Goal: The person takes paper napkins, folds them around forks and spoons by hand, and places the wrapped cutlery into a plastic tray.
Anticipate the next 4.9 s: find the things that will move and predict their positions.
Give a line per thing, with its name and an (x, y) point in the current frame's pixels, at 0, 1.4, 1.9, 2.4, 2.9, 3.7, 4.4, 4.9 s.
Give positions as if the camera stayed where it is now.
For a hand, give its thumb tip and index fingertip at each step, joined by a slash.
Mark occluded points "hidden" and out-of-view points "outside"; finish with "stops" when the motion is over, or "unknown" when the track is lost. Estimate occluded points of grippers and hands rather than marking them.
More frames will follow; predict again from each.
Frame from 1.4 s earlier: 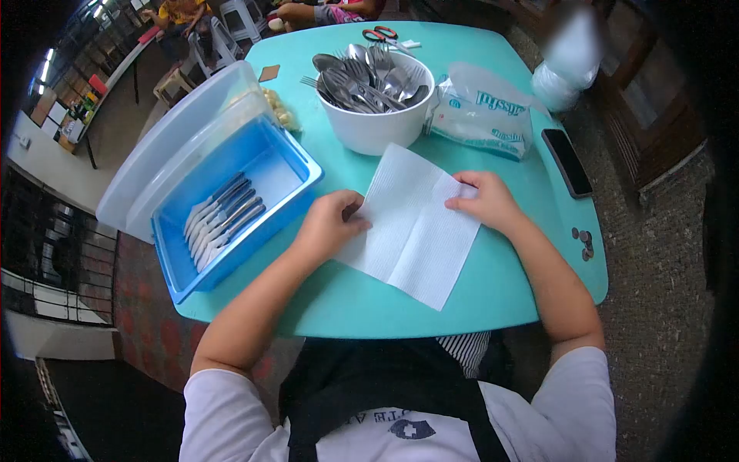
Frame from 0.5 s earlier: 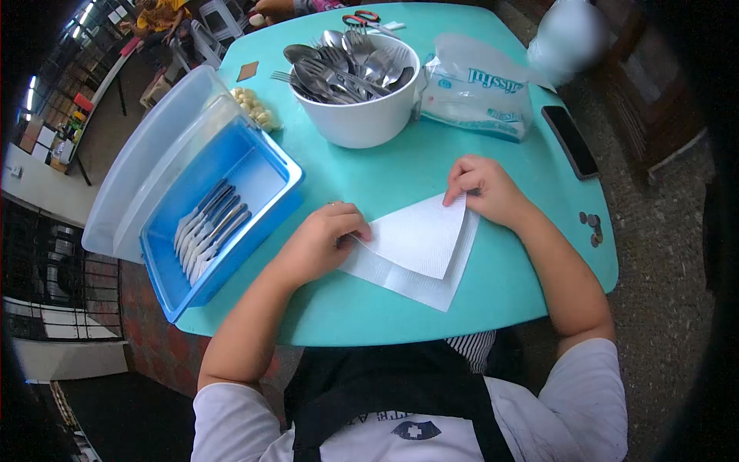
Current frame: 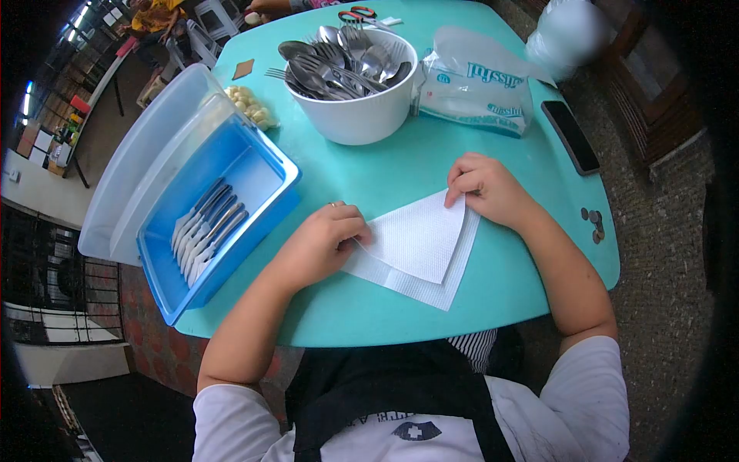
white paper napkin: (413, 245) (418, 246) (421, 242) (417, 241) (429, 251) (406, 213) (412, 227) (383, 255)
metal spoon: hidden hidden hidden hidden hidden hidden (312, 51) (394, 224)
left hand: (345, 247)/(362, 240) (349, 261)/(383, 219) (343, 261)/(370, 222) (326, 249)/(343, 219) (457, 254)/(469, 202) (414, 231)/(425, 213) (410, 217)/(413, 222) (399, 209)/(417, 198)
right hand: (467, 199)/(454, 203) (427, 199)/(455, 192) (460, 187)/(484, 179) (459, 185)/(483, 177) (474, 176)/(490, 168) (359, 49)/(358, 44) (305, 24)/(296, 24) (395, 163)/(396, 153)

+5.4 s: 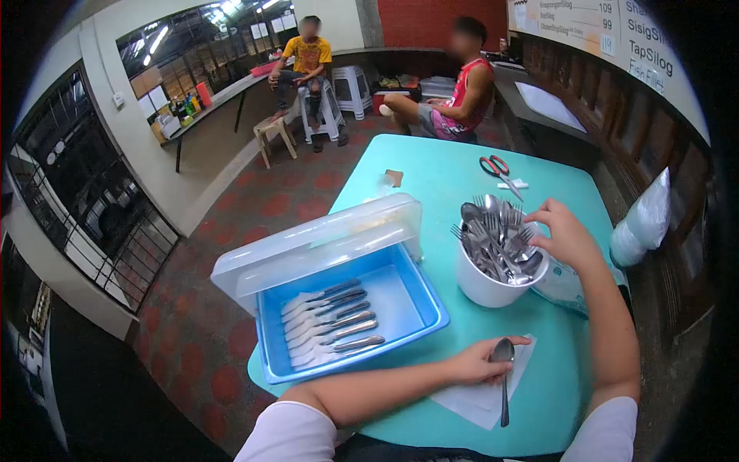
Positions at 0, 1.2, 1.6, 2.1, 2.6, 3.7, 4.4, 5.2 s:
white paper napkin: (485, 390) (484, 388) (484, 388) (484, 388) (484, 388) (480, 388) (482, 376) (513, 270)
metal spoon: (505, 379) (528, 367) (527, 366) (519, 365) (511, 389) (504, 395) (498, 396) (512, 300)
metal fork: hidden (476, 449) (525, 363) (518, 362) (511, 387) (503, 393) (497, 393) (510, 297)
left hand: (513, 364)/(525, 347) (503, 335)/(513, 340) (489, 317)/(511, 341) (503, 342)/(512, 344) (501, 338)/(504, 331) (486, 374)/(485, 367) (475, 373)/(471, 365) (481, 276)/(476, 264)
right hand: (533, 243)/(533, 232) outside (534, 379)/(538, 366) (524, 368)/(523, 368) (514, 390)/(513, 400) (502, 396)/(497, 404) (501, 399)/(497, 405) (519, 310)/(512, 305)

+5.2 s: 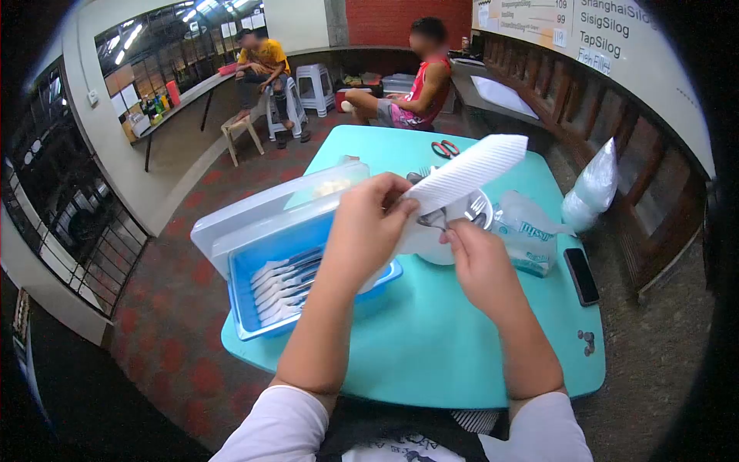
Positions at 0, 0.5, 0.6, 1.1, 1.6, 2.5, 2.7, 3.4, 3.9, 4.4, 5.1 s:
white paper napkin: (436, 194) (449, 189) (447, 189) (471, 217) (483, 260) (473, 225) (468, 227) (486, 278) (483, 285) (488, 299) (469, 323)
metal spoon: (446, 229) (449, 224) (447, 226) (457, 253) (471, 288) hidden hidden hidden (491, 307) (515, 339) (513, 347)
metal fork: (443, 226) (447, 222) (445, 223) (456, 251) (471, 286) hidden hidden hidden (490, 305) (514, 337) (511, 345)
left hand: (414, 207)/(410, 199) (419, 204)/(415, 193) (420, 203)/(418, 192) (442, 223)/(444, 208) (466, 270)/(479, 252) (449, 233)/(467, 222) (439, 225)/(456, 216) (459, 262)/(477, 258) (459, 274)/(481, 269) (485, 280)/(494, 276) (465, 300)/(462, 292)
right hand: (454, 239)/(448, 237) (455, 235)/(448, 231) (453, 236)/(447, 234) (484, 276)/(492, 255) (486, 265)/(490, 240) (485, 256)/(480, 237) (486, 272)/(482, 255) (496, 282)/(499, 249) (487, 269)/(486, 258) (494, 291)/(508, 290) (477, 302)/(493, 301)

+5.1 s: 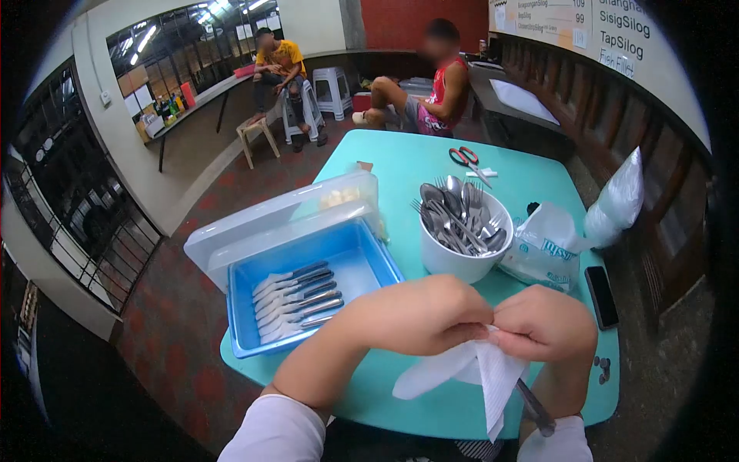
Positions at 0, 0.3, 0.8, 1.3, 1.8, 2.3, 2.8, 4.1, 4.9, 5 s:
white paper napkin: (479, 367) (485, 338) (440, 223) (527, 252) (553, 291) (463, 198) (414, 176) (469, 221) (470, 268) (465, 280)
metal spoon: (525, 395) (537, 350) (500, 191) (582, 223) (611, 285) (526, 133) (440, 108) (500, 217) (508, 266) (509, 272)
metal fork: (524, 393) (536, 348) (500, 188) (582, 218) (612, 274) (520, 120) (437, 104) (500, 215) (508, 265) (509, 271)
left hand: (478, 340)/(475, 330) (479, 311)/(477, 303) (410, 197)/(407, 206) (469, 249)/(470, 241) (489, 293)/(497, 281) (386, 222)/(394, 206) (364, 173)/(371, 177) (454, 228)/(444, 232) (446, 265)/(438, 268) (446, 267)/(438, 272)
right hand: (491, 343)/(509, 339) (500, 310)/(517, 310) (608, 251)/(596, 262) (482, 326)/(446, 233) (503, 307)/(474, 247) (500, 282)/(458, 243) (416, 379)/(409, 365) (473, 255)/(475, 247) (466, 253)/(471, 240) (461, 269)/(460, 256)

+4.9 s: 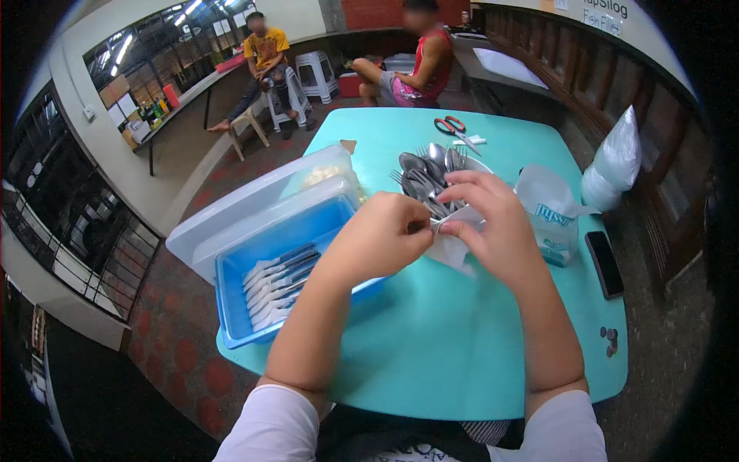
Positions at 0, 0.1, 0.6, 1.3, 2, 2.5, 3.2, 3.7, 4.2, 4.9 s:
white paper napkin: (453, 237) (448, 250) (462, 257) (455, 159) (509, 199) (510, 177) (432, 160) (451, 186) (450, 217) (436, 230)
metal spoon: (495, 232) (496, 239) (502, 269) (498, 153) (560, 190) (569, 152) (481, 158) hidden hidden hidden
metal fork: (495, 231) (496, 238) (502, 269) (498, 149) (560, 184) (569, 143) (481, 156) hidden hidden hidden
left hand: (426, 235)/(419, 238) (426, 237)/(418, 243) (451, 244)/(442, 238) (432, 180)/(427, 179) (463, 218)/(464, 197) (464, 213)/(462, 191) (411, 179)/(404, 188) (434, 204)/(429, 207) (433, 232)/(427, 232) (419, 236)/(416, 235)
right hand: (446, 220)/(451, 206) (443, 238)/(442, 225) (458, 237)/(461, 234) (465, 253)/(487, 253) (476, 219)/(463, 185) (514, 199)/(488, 168) (445, 216)/(436, 197) (459, 225)/(457, 215) (458, 238)/(472, 231) (444, 244)/(450, 230)

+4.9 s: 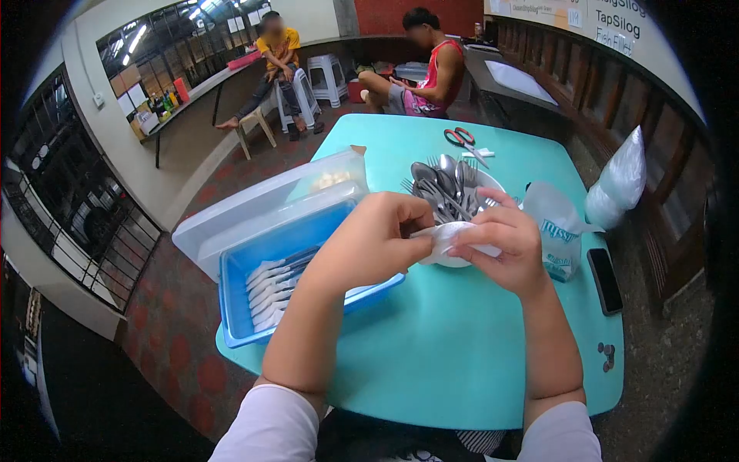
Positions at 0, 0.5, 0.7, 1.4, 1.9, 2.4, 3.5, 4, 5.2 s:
white paper napkin: (448, 240) (455, 241) (457, 241) (421, 174) (456, 204) (467, 259) (472, 248) (474, 262) (429, 295)
metal spoon: hidden (480, 266) (480, 258) (471, 180) hidden hidden (495, 272) (485, 293) hidden
metal fork: hidden (480, 265) (480, 257) (471, 178) hidden hidden (495, 271) (488, 291) hidden
left hand: (432, 246)/(429, 244) (429, 243)/(435, 235) (429, 242)/(434, 236) (394, 187)/(394, 190) (432, 222)/(425, 222) (460, 266)/(453, 258) (447, 244)/(454, 235) (448, 250)/(472, 237) (414, 302)/(413, 299)
right hand: (455, 254)/(462, 241) (459, 237)/(454, 232) (467, 237)/(461, 230) (533, 203)/(531, 197) (461, 242)/(462, 239) (482, 274)/(493, 266) (477, 238)/(468, 231) (478, 247)/(452, 262) (434, 300)/(432, 304)

